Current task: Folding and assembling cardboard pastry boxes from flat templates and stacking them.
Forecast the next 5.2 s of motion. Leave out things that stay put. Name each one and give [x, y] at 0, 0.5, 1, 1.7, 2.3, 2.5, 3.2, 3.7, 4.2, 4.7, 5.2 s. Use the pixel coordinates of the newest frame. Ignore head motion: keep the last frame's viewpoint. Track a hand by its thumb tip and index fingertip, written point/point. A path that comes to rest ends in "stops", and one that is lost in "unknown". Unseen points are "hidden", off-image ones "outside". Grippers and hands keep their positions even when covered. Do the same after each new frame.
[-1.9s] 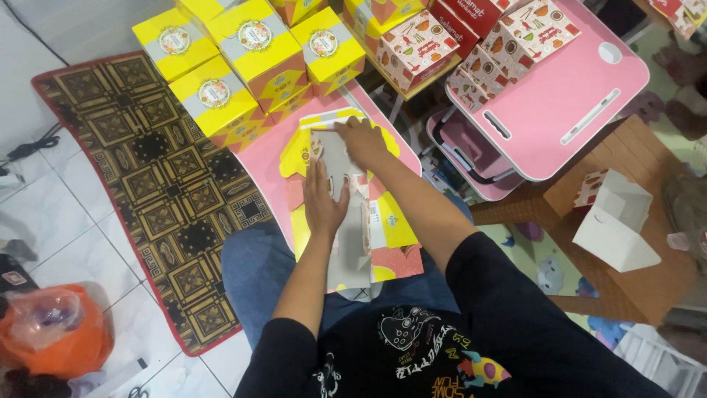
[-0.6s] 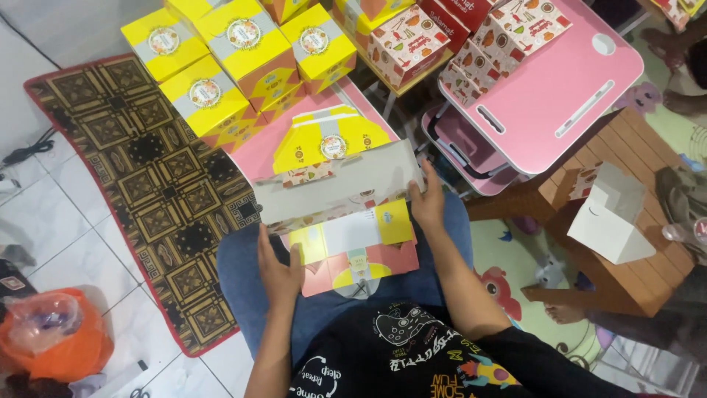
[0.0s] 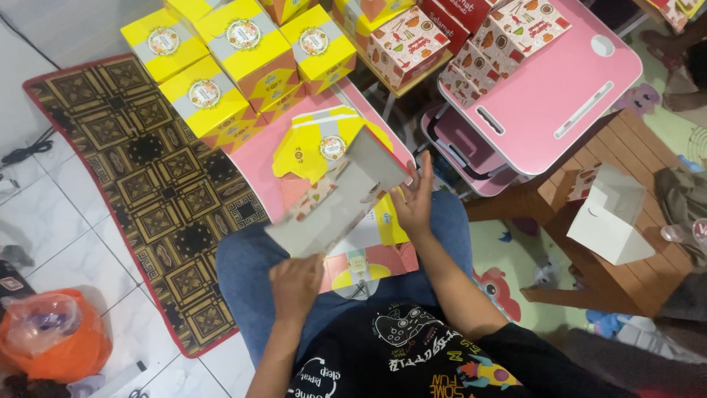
white and red food-patterned pastry box: [337, 197] [322, 192] [318, 189] [320, 187] [322, 195] [317, 195] [324, 200] [324, 194] [327, 192] [327, 191] [319, 197]
left hand: [321, 261]/[319, 260] [354, 257]/[348, 255] [329, 254]/[341, 234] [301, 259]/[299, 255] [310, 279]/[328, 243] [313, 225]/[315, 211] [339, 205]/[313, 181] [350, 211]/[346, 201] [350, 213]/[345, 202] [355, 212]/[348, 198] [355, 216]/[350, 207]
right hand: [391, 188]/[429, 156] [373, 242]/[370, 222] [372, 252]/[356, 241] [378, 246]/[374, 234] [384, 239]/[378, 221] [380, 242]/[372, 231] [379, 254]/[375, 239] [375, 243]/[366, 232] [375, 247]/[366, 238] [377, 248]/[368, 238] [375, 248]/[371, 226]

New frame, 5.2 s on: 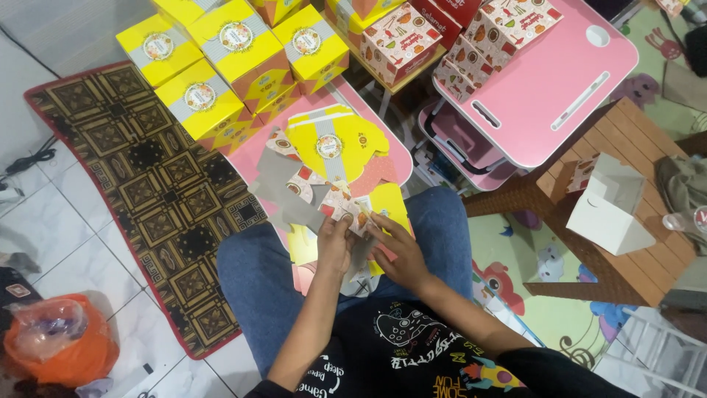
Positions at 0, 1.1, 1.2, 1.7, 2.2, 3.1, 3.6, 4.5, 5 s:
white and red food-patterned pastry box: [315, 199] [322, 200] [322, 199] [315, 194] [313, 192] [317, 192] [316, 192] [319, 185] [361, 211]
left hand: [351, 217]/[346, 208] [348, 214]/[346, 204] [350, 217]/[348, 205] [350, 214]/[350, 203] [357, 216]/[346, 200] [361, 219]/[349, 208] [363, 216]/[354, 203] [357, 215]/[356, 209] [339, 248]/[341, 235]
right hand: [371, 248]/[366, 226] [378, 247]/[363, 233] [377, 247]/[362, 232] [374, 243]/[355, 229] [371, 236]/[360, 218] [377, 222]/[379, 222] [377, 219]/[377, 221] [373, 230]/[364, 222] [367, 190]/[356, 161]

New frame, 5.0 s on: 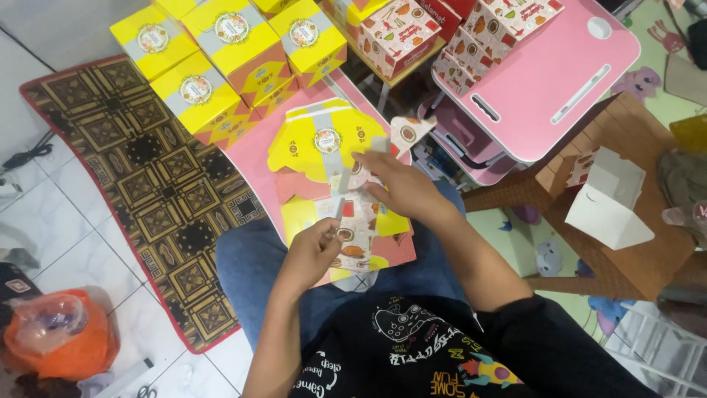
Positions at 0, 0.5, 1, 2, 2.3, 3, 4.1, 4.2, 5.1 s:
white and red food-patterned pastry box: [362, 205] [358, 193] [351, 188] [355, 193] [354, 198] [354, 196] [348, 167] [354, 167] [350, 201]
left hand: [340, 242]/[342, 229] [333, 226]/[334, 218] [340, 222]/[342, 210] [346, 229]/[329, 185] [345, 227]/[320, 175] [340, 224]/[323, 177] [347, 219]/[336, 189] [324, 209]/[293, 183] [318, 214]/[304, 184]
right hand: [369, 184]/[357, 155] [356, 198]/[349, 186] [357, 201]/[349, 190] [361, 203]/[354, 202] [364, 198]/[359, 200] [367, 191]/[362, 191] [363, 213]/[364, 213] [366, 212]/[366, 214] [370, 194]/[360, 186]

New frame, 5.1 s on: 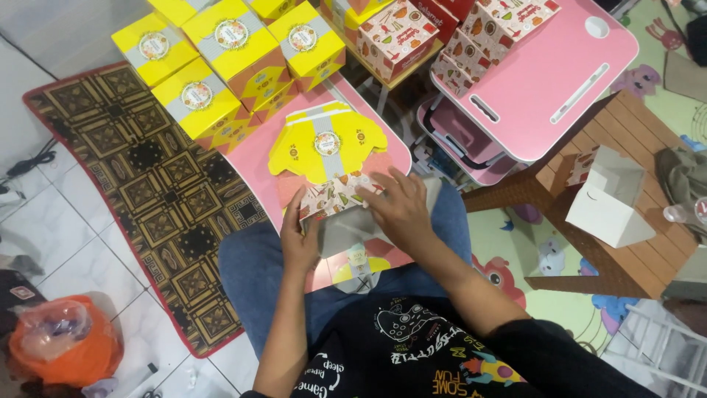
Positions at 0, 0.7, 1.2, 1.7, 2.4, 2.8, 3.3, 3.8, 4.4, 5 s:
white and red food-patterned pastry box: [348, 205] [343, 200] [341, 201] [338, 203] [339, 205] [340, 204] [340, 206] [335, 203] [365, 228] [353, 230]
left hand: [316, 218]/[301, 189] [333, 206]/[339, 210] [330, 207]/[337, 213] [342, 209]/[342, 207] [341, 208]/[332, 200] [347, 207]/[344, 204] [343, 207]/[345, 202] [338, 209]/[350, 214] [354, 244]/[358, 231] [343, 232]/[351, 223]
right hand: [367, 197]/[357, 189] [370, 199]/[363, 198] [372, 202]/[365, 205] [367, 203]/[358, 206] [363, 213]/[356, 209] [361, 212]/[358, 210] [360, 217]/[358, 213] [365, 224]/[346, 212] [358, 223]/[345, 212] [361, 215]/[362, 210]

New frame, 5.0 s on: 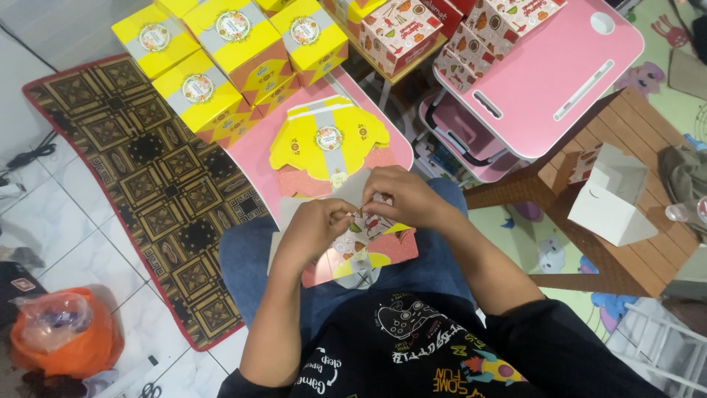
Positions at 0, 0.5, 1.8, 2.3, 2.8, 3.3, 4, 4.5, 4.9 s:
white and red food-patterned pastry box: [356, 224] [358, 226] [359, 231] [360, 229] [360, 230] [358, 230] [361, 233] [360, 233] [354, 198]
left hand: [345, 226]/[354, 218] [348, 219]/[357, 201] [352, 225]/[356, 182] [349, 225]/[355, 182] [351, 223]/[354, 179] [353, 227]/[356, 178] [352, 230]/[353, 178] [352, 231]/[350, 169] [368, 216]/[319, 179]
right hand: [364, 210]/[366, 204] [365, 202]/[364, 197] [366, 204]/[367, 206] [368, 198]/[367, 199] [366, 199]/[366, 199] [368, 199]/[366, 200] [369, 207]/[371, 207] [367, 220]/[365, 212] [378, 191]/[386, 187]

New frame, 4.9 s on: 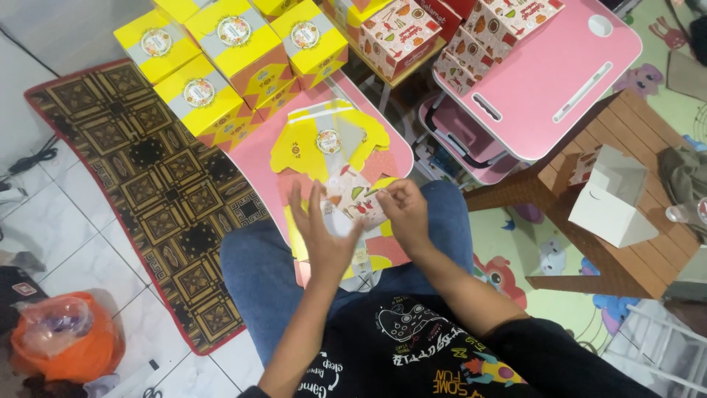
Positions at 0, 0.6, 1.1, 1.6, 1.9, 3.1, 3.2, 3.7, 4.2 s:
left hand: [368, 217]/[319, 181] [373, 235]/[322, 179] [373, 234]/[333, 183] [370, 238]/[341, 191] [367, 244]/[326, 184] [339, 201]/[334, 193] [337, 204]/[330, 196] [331, 204]/[325, 199] [335, 209]/[331, 205]
right hand: [378, 192]/[385, 188] [369, 201]/[358, 184] [373, 204]/[366, 196] [360, 211]/[364, 188] [362, 208]/[362, 194] [353, 209]/[341, 196] [353, 210]/[342, 194] [351, 216]/[353, 206] [344, 217]/[347, 198]

